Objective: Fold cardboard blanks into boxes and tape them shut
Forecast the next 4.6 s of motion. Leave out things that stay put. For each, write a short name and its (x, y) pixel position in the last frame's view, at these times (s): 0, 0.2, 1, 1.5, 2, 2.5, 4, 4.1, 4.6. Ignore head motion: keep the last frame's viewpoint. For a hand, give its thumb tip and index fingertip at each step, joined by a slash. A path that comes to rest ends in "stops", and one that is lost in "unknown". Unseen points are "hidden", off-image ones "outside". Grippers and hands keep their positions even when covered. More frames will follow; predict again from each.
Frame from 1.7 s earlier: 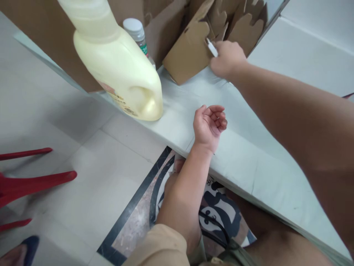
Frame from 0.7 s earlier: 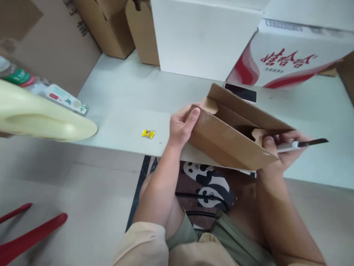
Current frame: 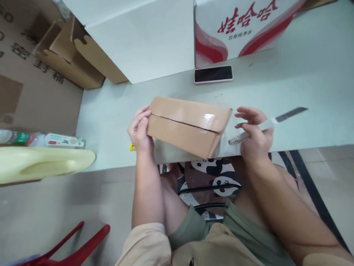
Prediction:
white utility knife: (268, 124) (245, 125) (271, 134) (272, 129) (266, 125) (250, 114) (240, 166) (240, 164) (256, 166)
small brown cardboard box: (188, 126) (169, 102) (204, 95) (207, 99) (193, 104) (195, 106) (194, 109) (195, 109) (197, 108)
left hand: (146, 117)/(150, 113) (128, 118)/(133, 114) (171, 119)/(185, 122) (186, 127)/(186, 133) (197, 134)/(204, 121) (202, 140)/(203, 124) (211, 148)/(205, 134) stops
right hand: (242, 127)/(239, 111) (225, 123)/(220, 116) (232, 136)/(232, 108) (236, 130)/(228, 116) (245, 119)/(236, 120) (247, 111)/(245, 108) (215, 153)/(210, 156) (214, 151)/(210, 155) (218, 149)/(219, 159)

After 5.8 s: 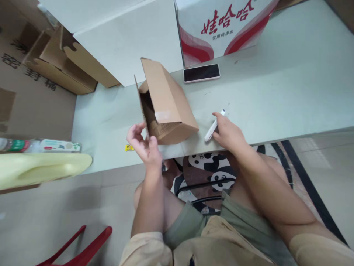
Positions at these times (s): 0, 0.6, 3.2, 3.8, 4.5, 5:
white utility knife: (214, 127) (219, 113) stops
small brown cardboard box: (165, 103) (176, 105) (175, 117) (179, 115) outside (288, 9)
left hand: (154, 138)/(135, 127) (152, 129)/(152, 125) (132, 123)/(141, 122) (123, 123)/(133, 120) (132, 121)/(144, 121) (132, 119)/(144, 121)
right hand: (215, 130)/(213, 114) (207, 129)/(198, 114) (241, 104)/(218, 111) (204, 125)/(209, 124) outside (238, 119)/(237, 109)

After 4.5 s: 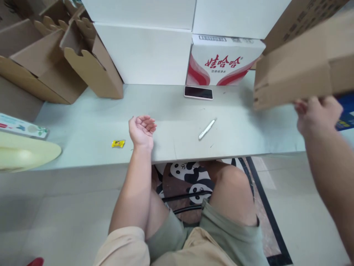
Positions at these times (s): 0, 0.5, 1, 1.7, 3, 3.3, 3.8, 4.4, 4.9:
white utility knife: (207, 129) (207, 129) (207, 129) (207, 129) (104, 55) (147, 61) (241, 161) (231, 141) (240, 144)
small brown cardboard box: (304, 66) (257, 70) stops
small brown cardboard box: (95, 63) (95, 63) (95, 63) (95, 63) (104, 68) (123, 78) (193, 138) (194, 129) (191, 134)
left hand: (134, 116)/(147, 118) (135, 114)/(148, 119) (132, 118)/(144, 124) (124, 118)/(136, 123) (86, 130)/(92, 130) (77, 129)/(94, 130) (111, 119)/(129, 116) (130, 125)/(154, 126) (149, 125)/(151, 113)
right hand: (300, 93)/(311, 101) (224, 134)/(223, 126) (226, 134)/(225, 125) (222, 134)/(219, 126) (98, 77)/(96, 65) (131, 87)/(129, 76) (218, 153)/(215, 153) (210, 137)/(215, 122) (210, 141)/(220, 131)

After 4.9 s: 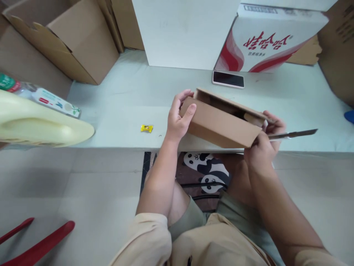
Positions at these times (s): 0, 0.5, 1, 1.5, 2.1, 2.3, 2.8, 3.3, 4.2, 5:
white utility knife: (288, 135) (281, 144) (253, 140) (258, 138) (249, 126) (235, 129) (254, 128) (286, 153) (252, 155) (260, 143)
small brown cardboard box: (224, 122) (223, 122) (209, 104) (219, 103) (207, 111) (203, 111) (205, 112) (210, 112) stops
left hand: (197, 106)/(194, 93) (193, 106)/(199, 101) (170, 95)/(175, 93) (185, 99)/(197, 109) (187, 113)/(191, 118) (187, 104)/(189, 96) (194, 105)/(204, 110) (209, 119)/(216, 113) (204, 122)/(212, 116) (201, 118)/(207, 115)
right hand: (253, 130)/(267, 119) (254, 137)/(253, 131) (241, 134)/(242, 118) (240, 136)/(242, 110) (227, 129)/(220, 117) (217, 128)/(205, 121) (248, 129)/(245, 128) (253, 140)/(256, 136) (233, 143)/(227, 133) (247, 138)/(249, 127)

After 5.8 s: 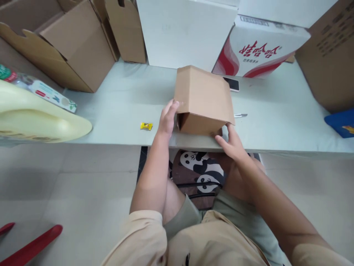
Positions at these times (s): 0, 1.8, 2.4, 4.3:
small brown cardboard box: (204, 101) (229, 138) (214, 124) hidden
left hand: (180, 102)/(184, 102) (200, 128)/(192, 127) (189, 108)/(185, 111) (197, 100)/(204, 106)
right hand: (215, 135)/(219, 119) (285, 146)/(274, 145) (280, 146)/(258, 140) unknown

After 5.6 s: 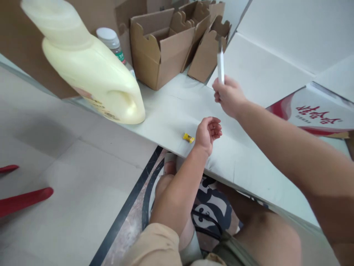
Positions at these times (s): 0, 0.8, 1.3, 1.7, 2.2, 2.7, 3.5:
white utility knife: (221, 65) (298, 134) outside outside outside outside outside
brown cardboard box: (160, 50) (226, 114) (286, 171) (283, 173) (267, 167) (268, 136) (247, 141)
left hand: (212, 118)/(218, 122) (197, 118)/(200, 127) (268, 139)/(277, 142) (285, 152)/(274, 145) (255, 134)/(258, 134) (237, 125)/(240, 137) (253, 135)/(252, 125)

